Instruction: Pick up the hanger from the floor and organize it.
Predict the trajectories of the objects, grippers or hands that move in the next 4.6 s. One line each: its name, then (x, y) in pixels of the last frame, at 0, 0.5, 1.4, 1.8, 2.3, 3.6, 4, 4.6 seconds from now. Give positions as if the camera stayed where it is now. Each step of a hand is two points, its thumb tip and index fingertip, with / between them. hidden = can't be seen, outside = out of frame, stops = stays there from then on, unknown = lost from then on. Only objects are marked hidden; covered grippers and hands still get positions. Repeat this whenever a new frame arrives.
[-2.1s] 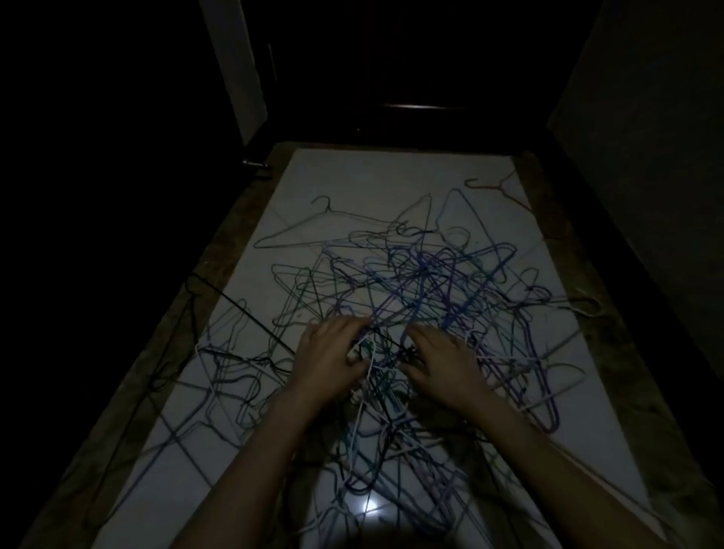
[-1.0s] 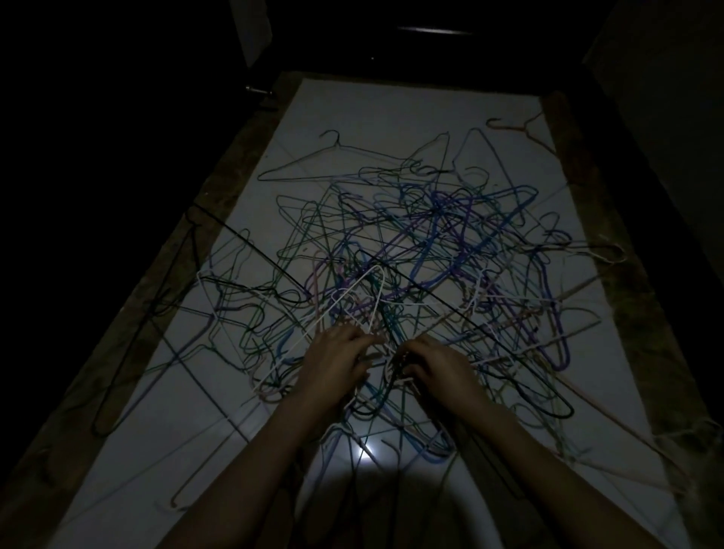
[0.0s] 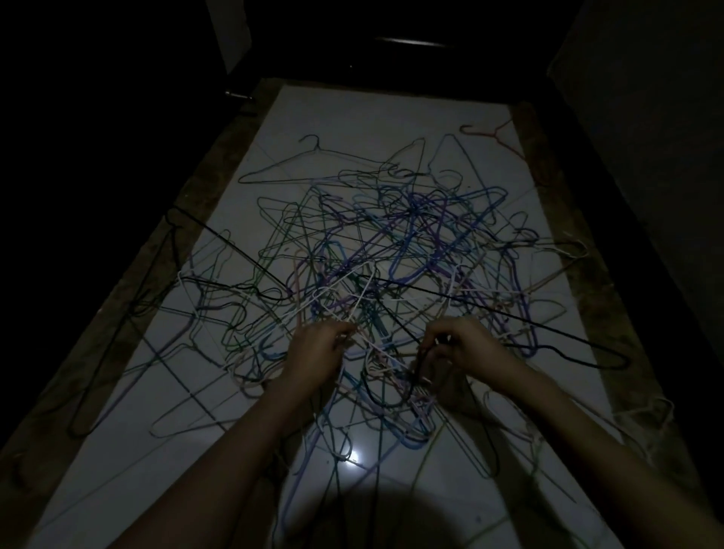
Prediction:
black hanger / bunch of black and white hangers: (481, 324) (454, 294) (421, 320) (417, 318) (401, 306) (439, 312) (427, 304) (444, 292)
white hanger: hidden hidden (458, 308) (456, 306) (422, 276) (449, 296) hidden hidden
white hanger: (311, 334) (313, 302) stops
left hand: (346, 336)/(356, 318) (421, 288)/(413, 251) (418, 254)/(430, 255) (415, 251)/(428, 252) (398, 237)/(407, 236) (438, 246)/(447, 238) (425, 234)/(434, 226) (454, 237)/(462, 223)
right hand: (433, 350)/(425, 353) (448, 267)/(446, 252) (455, 313)/(453, 309) (449, 299)/(443, 299) (430, 267)/(423, 268) (454, 259)/(441, 249) (473, 300)/(466, 296) (500, 291)/(503, 283)

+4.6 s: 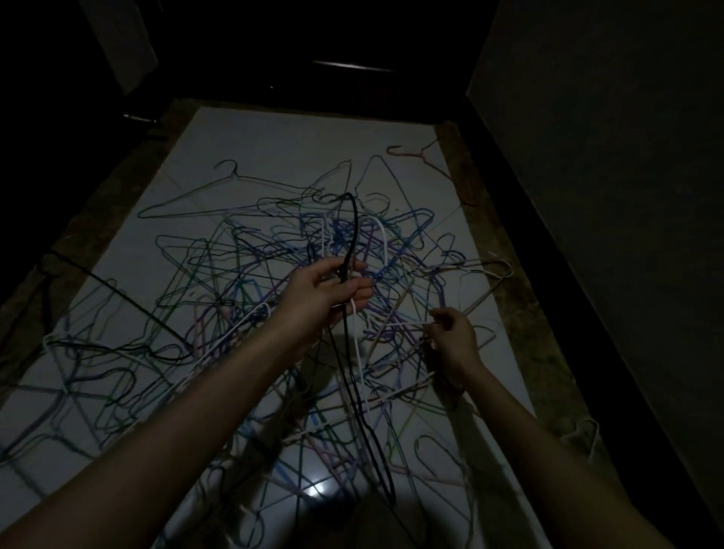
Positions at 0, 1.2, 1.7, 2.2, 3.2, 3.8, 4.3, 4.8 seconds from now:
black hanger / bunch of black and white hangers: (352, 345) (378, 363) (381, 376) (398, 372) (359, 371) (325, 367) (328, 366) (317, 364)
white hanger: (390, 362) (404, 365) (444, 368) (512, 336) (378, 380) hidden hidden hidden
white hanger: hidden hidden hidden hidden hidden (400, 382) (402, 376) (425, 377)
left hand: (358, 282)/(366, 265) (386, 303)/(391, 289) (381, 307)/(388, 295) (388, 307)/(397, 290) (353, 304)/(353, 284) (328, 300)/(330, 284) (334, 301)/(335, 284) (324, 302)/(325, 291)
right hand: (427, 325)/(430, 314) (438, 345)/(440, 342) (475, 362)/(465, 358) (511, 338)/(505, 327) (381, 379)/(379, 370) (397, 346)/(398, 329) (397, 347)/(396, 338) (412, 335)/(407, 336)

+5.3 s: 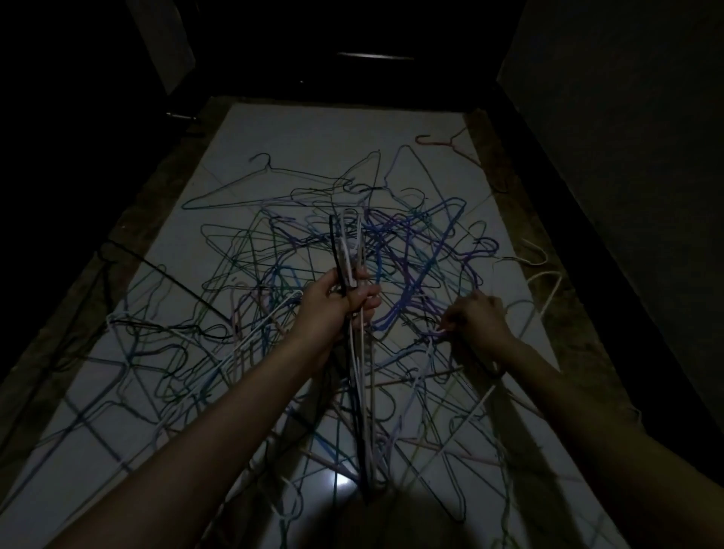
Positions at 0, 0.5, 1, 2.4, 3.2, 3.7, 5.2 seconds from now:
black hanger / bunch of black and white hangers: (355, 342) (360, 343) (365, 347) (373, 346) (364, 349) (331, 369) (339, 373)
white hanger: (475, 357) (469, 348) (457, 337) (444, 347) (430, 341) (393, 350) (423, 324)
left hand: (366, 288)/(371, 278) (369, 291)/(372, 280) (378, 292)/(379, 281) (389, 291)/(389, 279) (374, 293)/(374, 274) (339, 302)/(338, 291) (343, 305)/(343, 291)
right hand: (448, 325)/(445, 323) (422, 341)/(431, 325) (448, 322)/(443, 311) (462, 332)/(450, 322) (437, 350)/(439, 339) (391, 356)/(397, 345) (428, 337)/(426, 335)

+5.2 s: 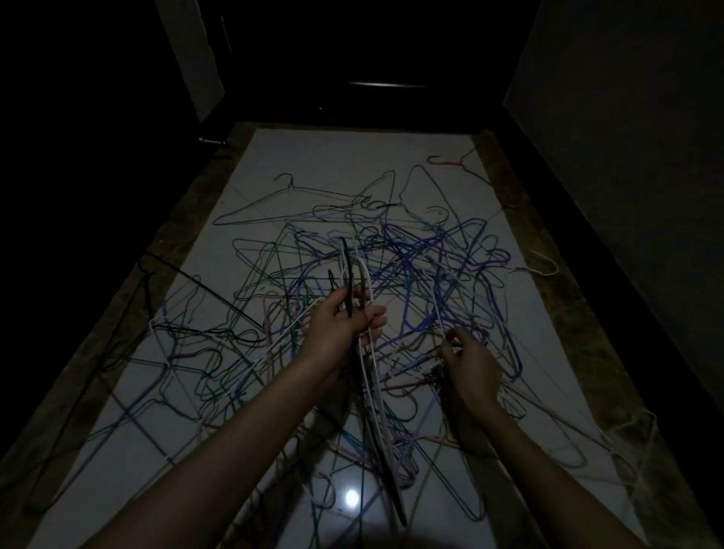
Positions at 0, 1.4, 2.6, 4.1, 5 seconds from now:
black hanger / bunch of black and white hangers: (369, 368) (397, 369) (172, 389) (155, 385) (337, 350)
white hanger: (441, 328) (420, 376) hidden hidden hidden
white hanger: (283, 351) (283, 351) (294, 360) (316, 318) (375, 293)
left hand: (373, 307)/(372, 295) (394, 317)/(399, 302) (189, 325)/(194, 308) (188, 311)/(195, 298) (353, 297)/(359, 270)
right hand: (446, 341)/(445, 339) (433, 322)/(435, 313) (288, 396)/(283, 386) (311, 314)/(304, 306) (354, 276)/(357, 239)

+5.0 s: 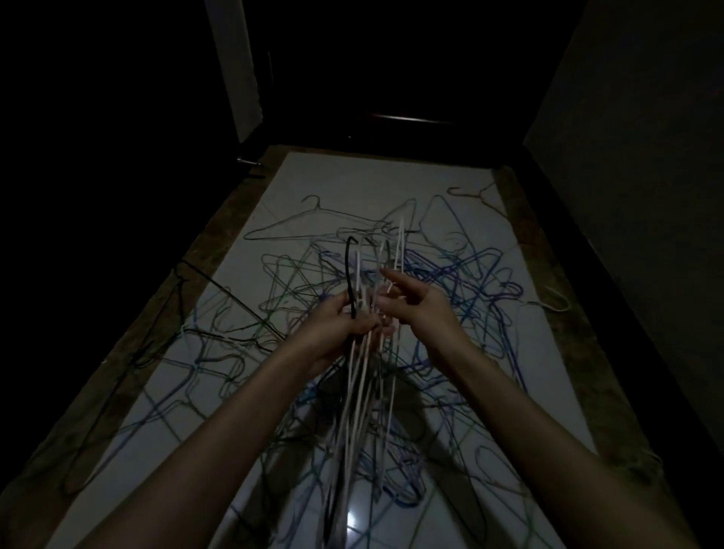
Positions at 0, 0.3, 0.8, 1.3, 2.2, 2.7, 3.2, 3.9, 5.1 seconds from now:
black hanger / bunch of black and white hangers: (358, 368) (386, 372) (441, 377) (501, 412) (472, 410) (449, 392) (403, 360) (365, 359) (376, 370)
white hanger: (394, 317) (412, 334) hidden hidden hidden hidden hidden hidden hidden
cream hanger: (636, 487) (636, 487) (636, 487) (648, 495) (623, 489) (497, 379) (421, 357) hidden hidden
blue hanger: (458, 302) (458, 302) (458, 302) (458, 302) (458, 302) (458, 302) (458, 302) (458, 302) (476, 318)
left hand: (376, 320)/(382, 296) (405, 323)/(408, 296) (453, 334)/(456, 317) (523, 370)/(529, 357) (492, 369)/(503, 355) (455, 362)/(466, 335) (400, 331)/(396, 301) (363, 310)/(367, 299) (380, 328)/(386, 315)
right hand: (379, 301)/(383, 268) (407, 293)/(410, 274) (498, 371)/(495, 362) (573, 474)/(575, 458) (562, 467)/(562, 465) (490, 340)/(488, 338) (401, 310)/(399, 307) (440, 368)/(440, 356) (464, 372)/(464, 388)

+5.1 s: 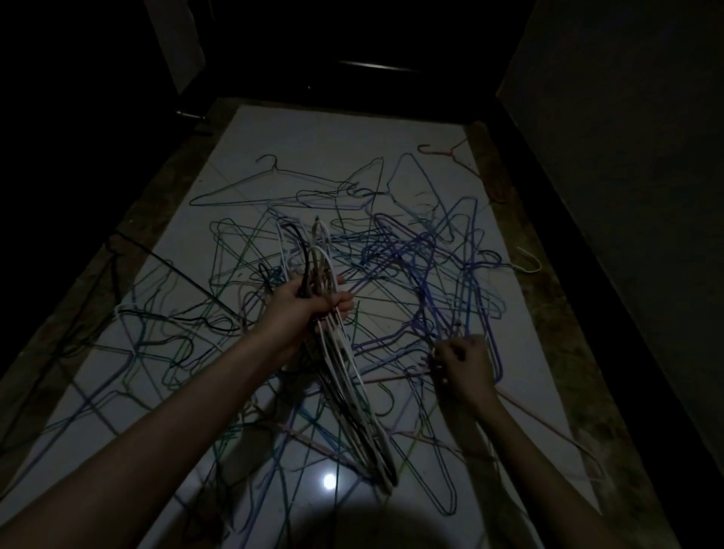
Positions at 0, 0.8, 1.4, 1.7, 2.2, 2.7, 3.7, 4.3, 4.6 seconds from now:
black hanger / bunch of black and white hangers: (335, 345) (332, 336) (376, 274) (371, 272) (370, 269) (320, 285) (205, 334) (108, 367) (108, 374)
pale pink hanger: hidden hidden hidden hidden hidden hidden hidden (240, 356) (237, 338)
left hand: (338, 299)/(344, 284) (333, 288)/(340, 271) (373, 233)/(373, 218) (375, 235)/(379, 221) (345, 222)/(345, 212) (301, 247)/(283, 217) (181, 288)/(177, 264) (93, 309)/(87, 278) (100, 315)/(95, 281)
right hand: (433, 341)/(433, 357) (423, 338)/(433, 330) (430, 271)/(447, 251) (454, 249)/(447, 244) (444, 262)/(436, 254) (386, 299)/(378, 288) (301, 378)/(296, 371) (244, 402)/(234, 397) (252, 360)/(240, 356)

